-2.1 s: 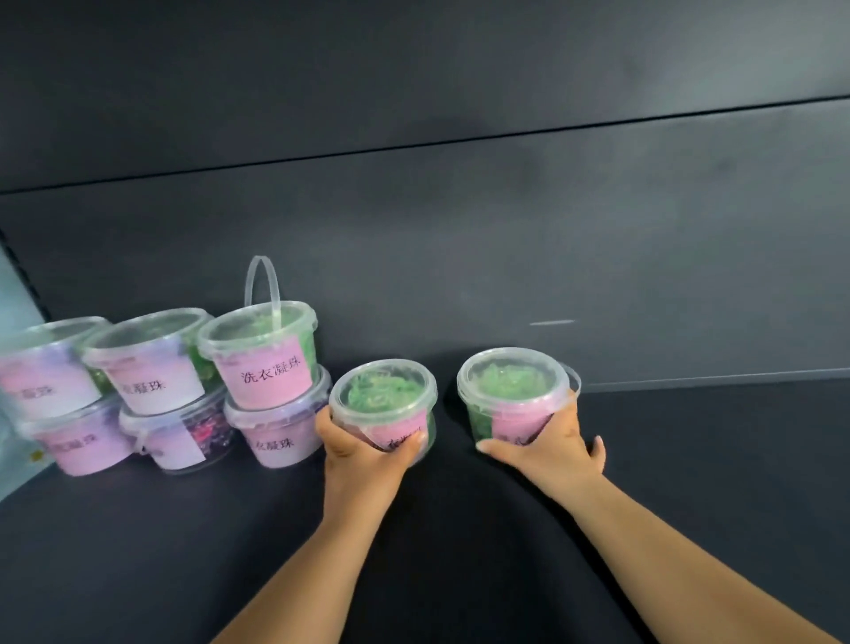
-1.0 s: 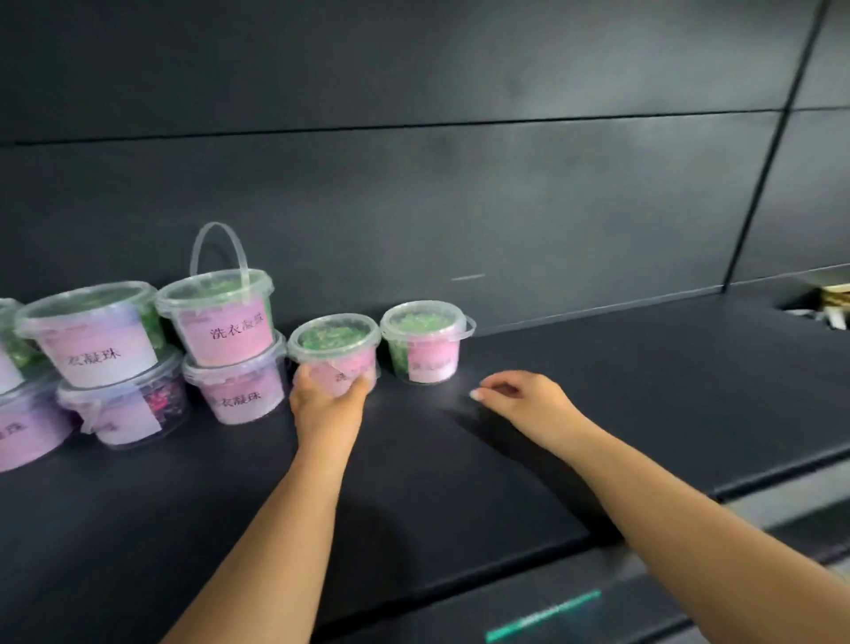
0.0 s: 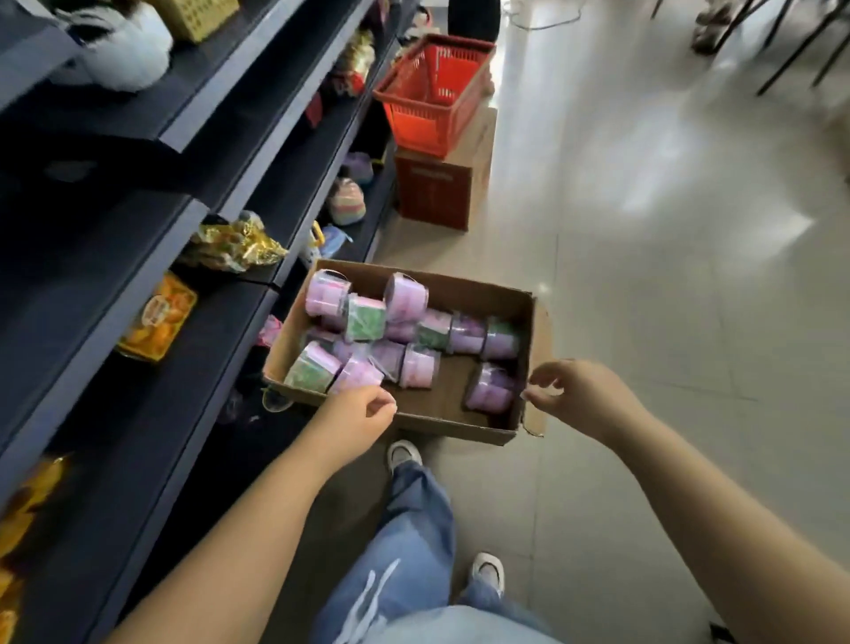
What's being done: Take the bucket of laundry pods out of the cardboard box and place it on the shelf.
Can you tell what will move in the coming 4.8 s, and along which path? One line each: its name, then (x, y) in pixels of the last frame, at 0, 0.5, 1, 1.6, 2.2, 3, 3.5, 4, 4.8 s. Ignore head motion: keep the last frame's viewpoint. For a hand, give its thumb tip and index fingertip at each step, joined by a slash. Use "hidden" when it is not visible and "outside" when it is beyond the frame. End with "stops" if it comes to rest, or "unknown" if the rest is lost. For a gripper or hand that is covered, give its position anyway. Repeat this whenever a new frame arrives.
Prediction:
bucket of pink and blue pods: (356, 378) (356, 378) (361, 378) (359, 374) (386, 319) (115, 324) hidden hidden hidden
bucket of pink and blue pods: (490, 389) (490, 389) (484, 383) (486, 391) (465, 327) (235, 222) outside hidden hidden
left hand: (393, 403)/(400, 406) (369, 349)/(375, 354) (374, 364)/(369, 383) (369, 353)/(356, 381) (392, 307)/(374, 317) (135, 295)/(71, 325) unknown
right hand: (521, 387)/(526, 381) (488, 354)/(499, 355) (479, 379)/(492, 366) (468, 387)/(497, 367) (466, 294)/(461, 314) (241, 220)/(211, 203) outside unknown

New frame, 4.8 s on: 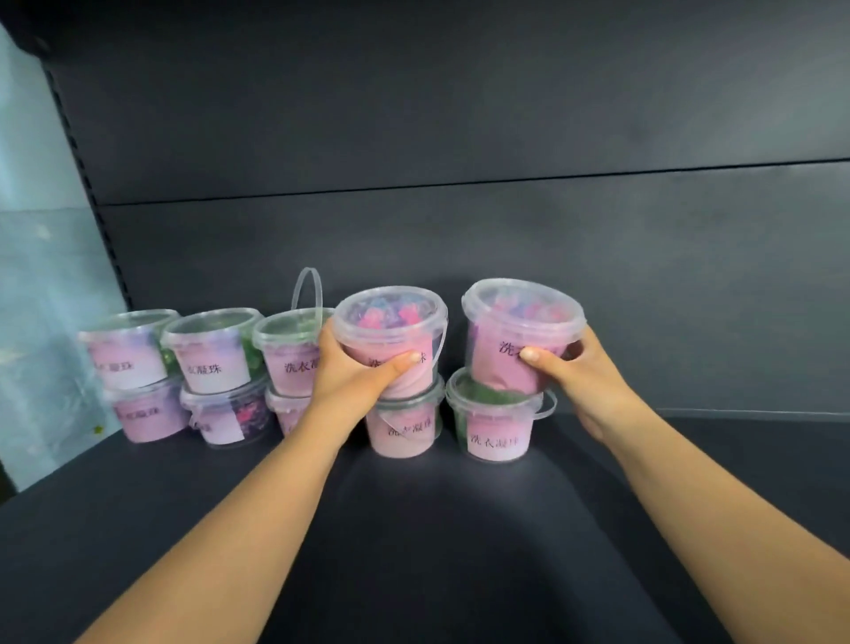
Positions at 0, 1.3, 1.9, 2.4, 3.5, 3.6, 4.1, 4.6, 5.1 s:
bucket of pink and blue pods: (521, 336) (499, 350) stops
left hand: (417, 354)/(352, 306) (413, 367)/(351, 332) (373, 409)/(384, 405) unknown
right hand: (507, 360)/(529, 315) (494, 360)/(547, 311) (522, 408)/(522, 398) unknown

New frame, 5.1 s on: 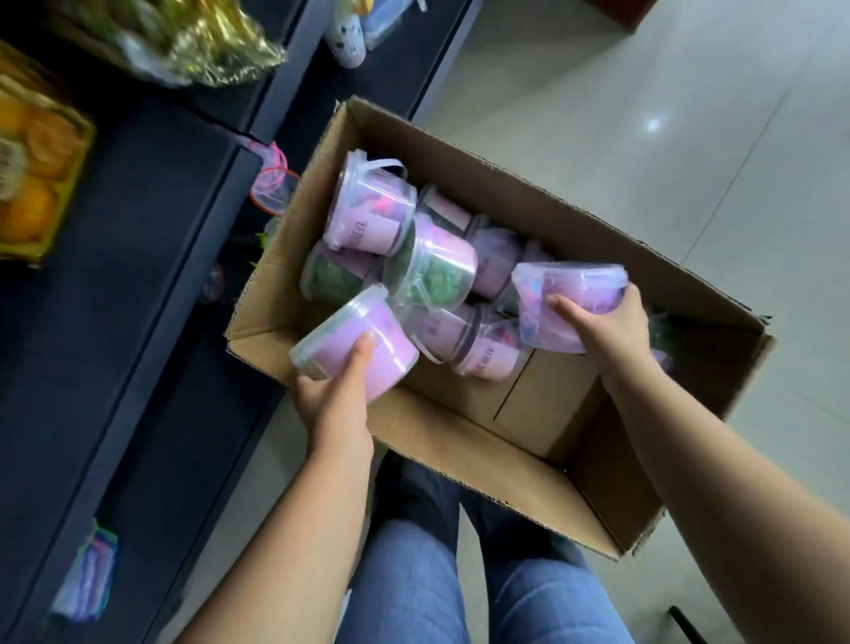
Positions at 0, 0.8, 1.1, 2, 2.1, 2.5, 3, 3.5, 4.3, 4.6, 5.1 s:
pink-labeled bucket of green pods: (356, 345) (444, 367) hidden hidden hidden hidden hidden hidden hidden hidden hidden
bucket of pink and blue pods: (568, 305) (596, 327) hidden hidden hidden hidden hidden hidden hidden hidden hidden
left hand: (371, 331)/(328, 353) (472, 363)/(416, 339) unknown
right hand: (539, 293)/(590, 284) (605, 320)/(596, 291) unknown

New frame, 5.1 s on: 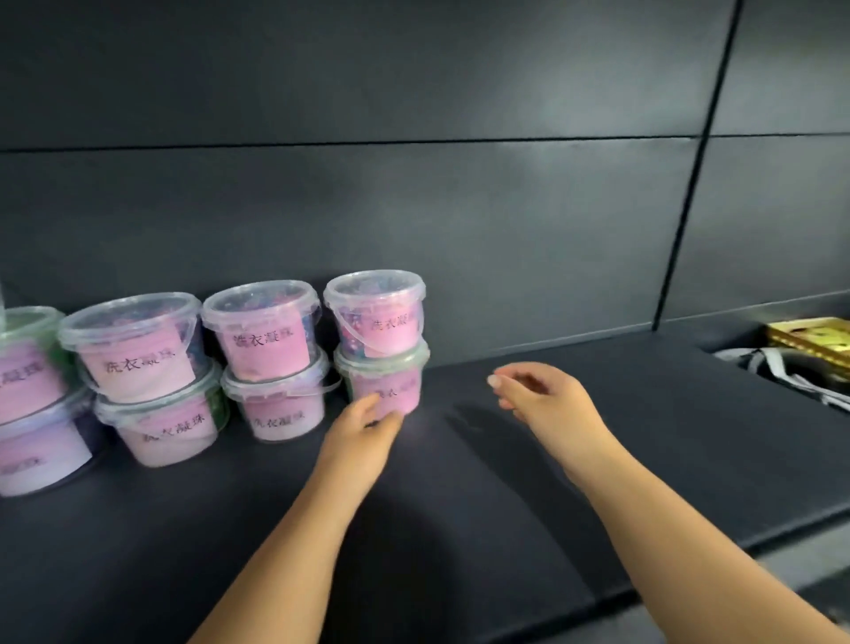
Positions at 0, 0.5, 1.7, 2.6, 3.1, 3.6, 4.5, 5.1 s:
bucket of pink and blue pods: outside outside outside outside outside hidden hidden (612, 445)
pink-labeled bucket of green pods: hidden hidden outside outside hidden hidden hidden (646, 611)

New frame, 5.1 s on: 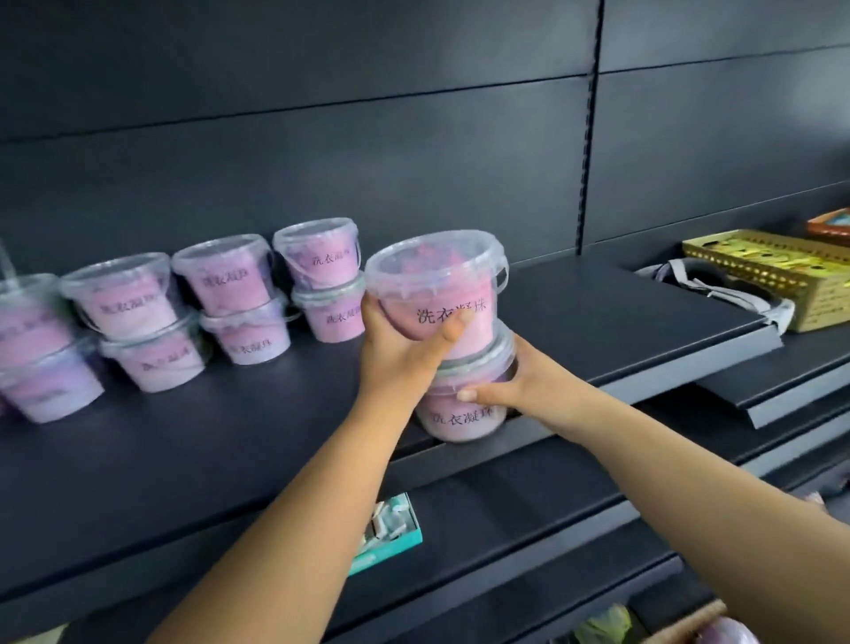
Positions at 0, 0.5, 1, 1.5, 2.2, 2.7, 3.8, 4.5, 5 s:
bucket of pink and blue pods: (437, 292) (440, 246) (407, 229) (407, 228) (417, 218) hidden hidden hidden hidden
pink-labeled bucket of green pods: (465, 389) (457, 308) (424, 285) (422, 286) (427, 265) hidden hidden hidden hidden
left hand: (474, 318)/(399, 271) (463, 265)/(411, 241) (430, 243)/(378, 238) (429, 240)/(379, 231) (468, 306)/(476, 306) (794, 565)/(820, 578) outside outside outside
right hand: (459, 402)/(449, 341) (447, 320)/(447, 281) (420, 293)/(413, 270) (410, 294)/(414, 268) (518, 315)/(512, 309) outside outside outside outside

